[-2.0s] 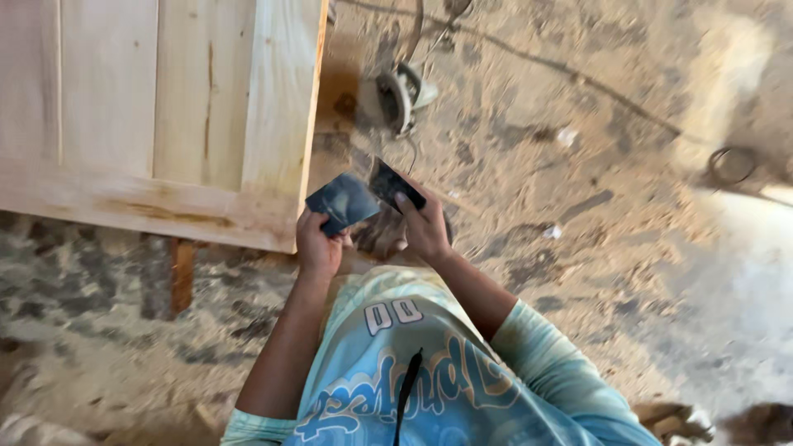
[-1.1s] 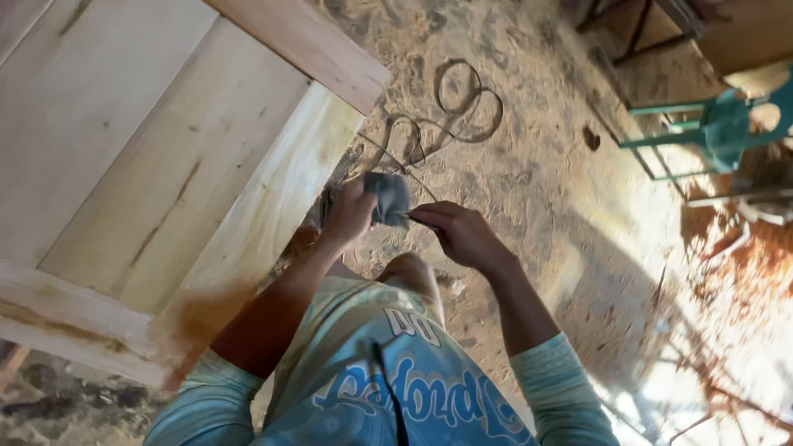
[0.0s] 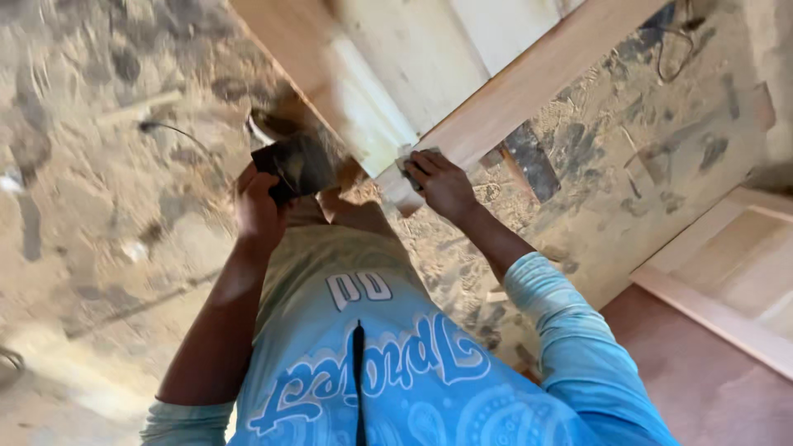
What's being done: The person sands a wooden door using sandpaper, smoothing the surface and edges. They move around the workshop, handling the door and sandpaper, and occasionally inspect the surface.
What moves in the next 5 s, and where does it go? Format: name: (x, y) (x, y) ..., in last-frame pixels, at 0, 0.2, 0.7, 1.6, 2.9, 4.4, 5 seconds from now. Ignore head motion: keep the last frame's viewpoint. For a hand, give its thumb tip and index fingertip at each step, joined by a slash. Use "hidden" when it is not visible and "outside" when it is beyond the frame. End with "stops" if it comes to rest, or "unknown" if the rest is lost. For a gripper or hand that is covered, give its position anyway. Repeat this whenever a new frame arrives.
dark metal putty scraper: (295, 167) (305, 232) (293, 252) (368, 318) (388, 277) (496, 232) (732, 163)
dark metal putty scraper: (415, 167) (417, 160) (436, 166) (404, 197) (401, 182) (552, 301) (790, 211)
left hand: (273, 181)/(277, 176) (287, 240)/(292, 224) (279, 270)/(281, 257) (355, 332)/(353, 320) (383, 292)/(382, 286) (480, 249)/(486, 233) (711, 172)/(728, 153)
right hand: (414, 181)/(403, 161) (429, 178)/(418, 160) (440, 175)/(429, 157) (417, 207)/(399, 199) (413, 186)/(403, 184) (553, 299)/(548, 296) (782, 206)/outside

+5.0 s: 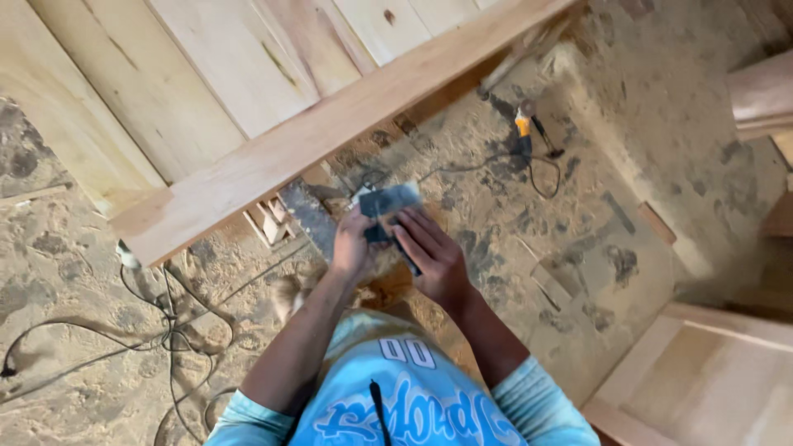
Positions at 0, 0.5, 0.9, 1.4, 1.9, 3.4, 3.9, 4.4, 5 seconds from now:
dark metal putty scraper: (389, 209) (432, 159) (444, 72) (521, 42) (679, 15) outside outside stops
dark metal putty scraper: (401, 245) (471, 178) (512, 78) (597, 62) (690, 55) outside outside outside outside
left hand: (369, 217)/(382, 198) (411, 162)/(420, 149) (428, 73)/(438, 58) (508, 36)/(518, 39) (668, 1)/(679, 4) outside outside outside outside
right hand: (402, 243)/(394, 223) (481, 185)/(471, 158) (510, 85)/(513, 55) (608, 53)/(605, 51) (703, 36)/(691, 36) outside outside outside outside

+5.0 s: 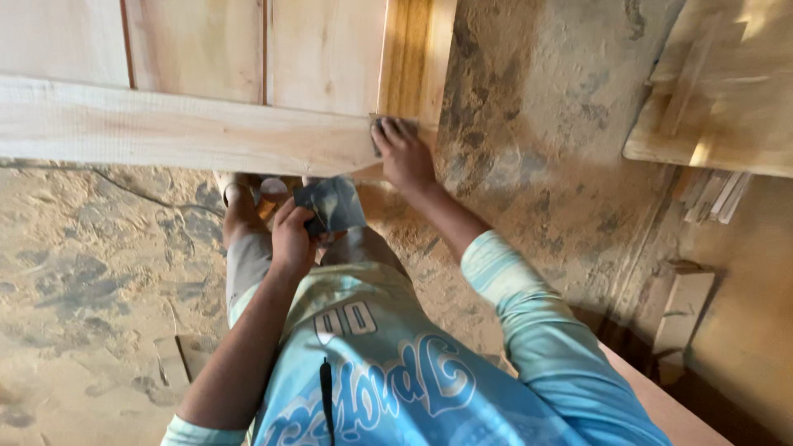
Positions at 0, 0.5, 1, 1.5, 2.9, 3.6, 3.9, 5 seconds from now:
dark metal putty scraper: (330, 207) (333, 210) (354, 186) (345, 168) (364, 192) (351, 180) (330, 164) (313, 225)
dark metal putty scraper: (387, 133) (428, 149) (416, 167) (413, 193) (409, 179) (377, 211) (442, 159) (398, 172)
left hand: (309, 213)/(317, 203) (311, 213)/(319, 204) (334, 190)/(342, 184) (324, 173)/(333, 165) (332, 171)/(347, 167) (326, 157)/(340, 163) (299, 157)/(304, 144) (284, 214)/(283, 211)
right hand: (392, 143)/(378, 129) (435, 145)/(419, 137) (423, 170)/(415, 157) (422, 194)/(420, 181) (408, 165)/(421, 151) (370, 208)/(380, 182) (445, 147)/(447, 134) (409, 158)/(394, 139)

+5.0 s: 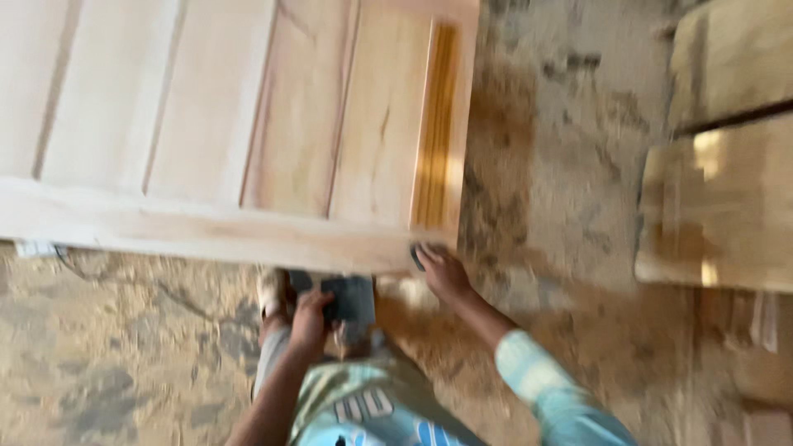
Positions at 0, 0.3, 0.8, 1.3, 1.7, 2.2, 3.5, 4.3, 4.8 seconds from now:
dark metal putty scraper: (347, 300) (353, 277) (360, 263) (465, 273) (448, 260) (397, 208) (59, 358) outside outside
dark metal putty scraper: (421, 255) (430, 240) (432, 262) (496, 265) (461, 305) (469, 274) (126, 303) outside outside
left hand: (324, 289)/(323, 287) (334, 269)/(339, 269) (347, 257)/(355, 257) (447, 267)/(458, 258) (433, 251)/(444, 240) (380, 214)/(382, 198) (39, 371)/(38, 359) outside outside
right hand: (430, 243)/(418, 228) (438, 236)/(435, 220) (438, 269)/(435, 260) (485, 245)/(469, 240) (471, 280)/(456, 272) (462, 252)/(485, 219) (113, 288)/(112, 276) outside outside

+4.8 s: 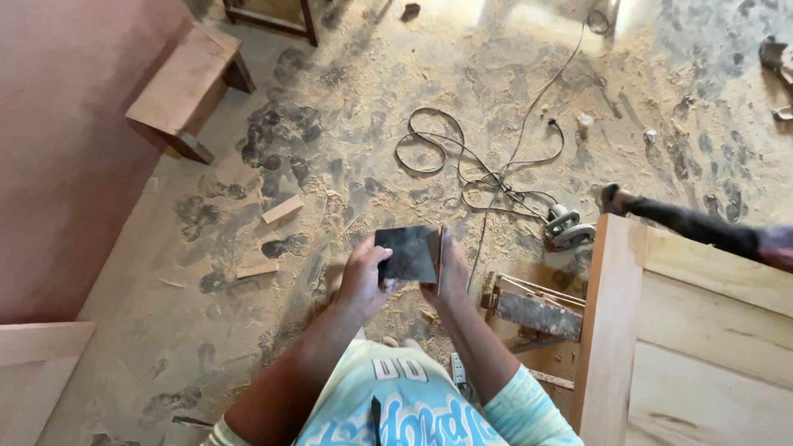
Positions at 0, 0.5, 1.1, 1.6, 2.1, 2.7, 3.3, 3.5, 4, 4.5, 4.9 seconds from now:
dark metal putty scraper: (408, 254) (443, 78) outside outside outside outside outside outside outside outside outside
dark metal putty scraper: (440, 259) (481, 71) outside outside outside outside outside outside outside outside outside
left hand: (389, 255)/(396, 245) (426, 72)/(435, 66) outside outside outside outside outside outside outside outside outside
right hand: (452, 233)/(434, 237) (502, 49)/(477, 69) outside outside outside outside outside outside outside outside outside

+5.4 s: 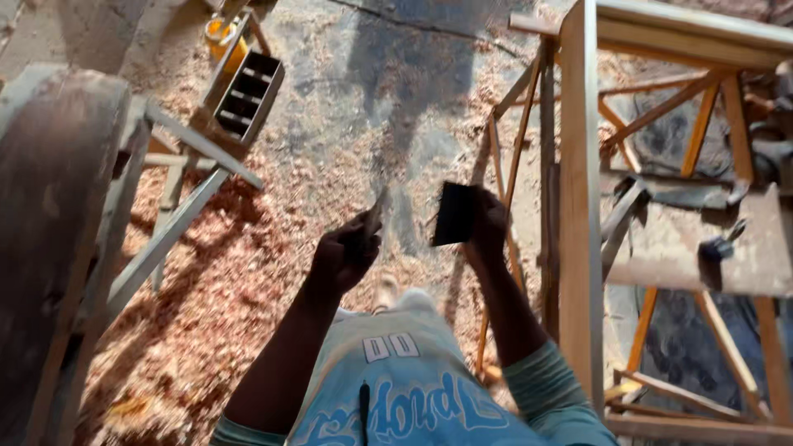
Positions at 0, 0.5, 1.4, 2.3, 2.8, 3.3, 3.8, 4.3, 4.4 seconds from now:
dark metal putty scraper: (374, 217) (390, 44) outside outside outside outside outside outside outside
dark metal putty scraper: (457, 213) (416, 16) outside outside outside outside outside outside outside
left hand: (348, 226)/(366, 213) (393, 27)/(410, 43) outside outside outside outside outside outside outside
right hand: (478, 187)/(463, 188) outside/(424, 9) outside outside outside outside outside outside outside

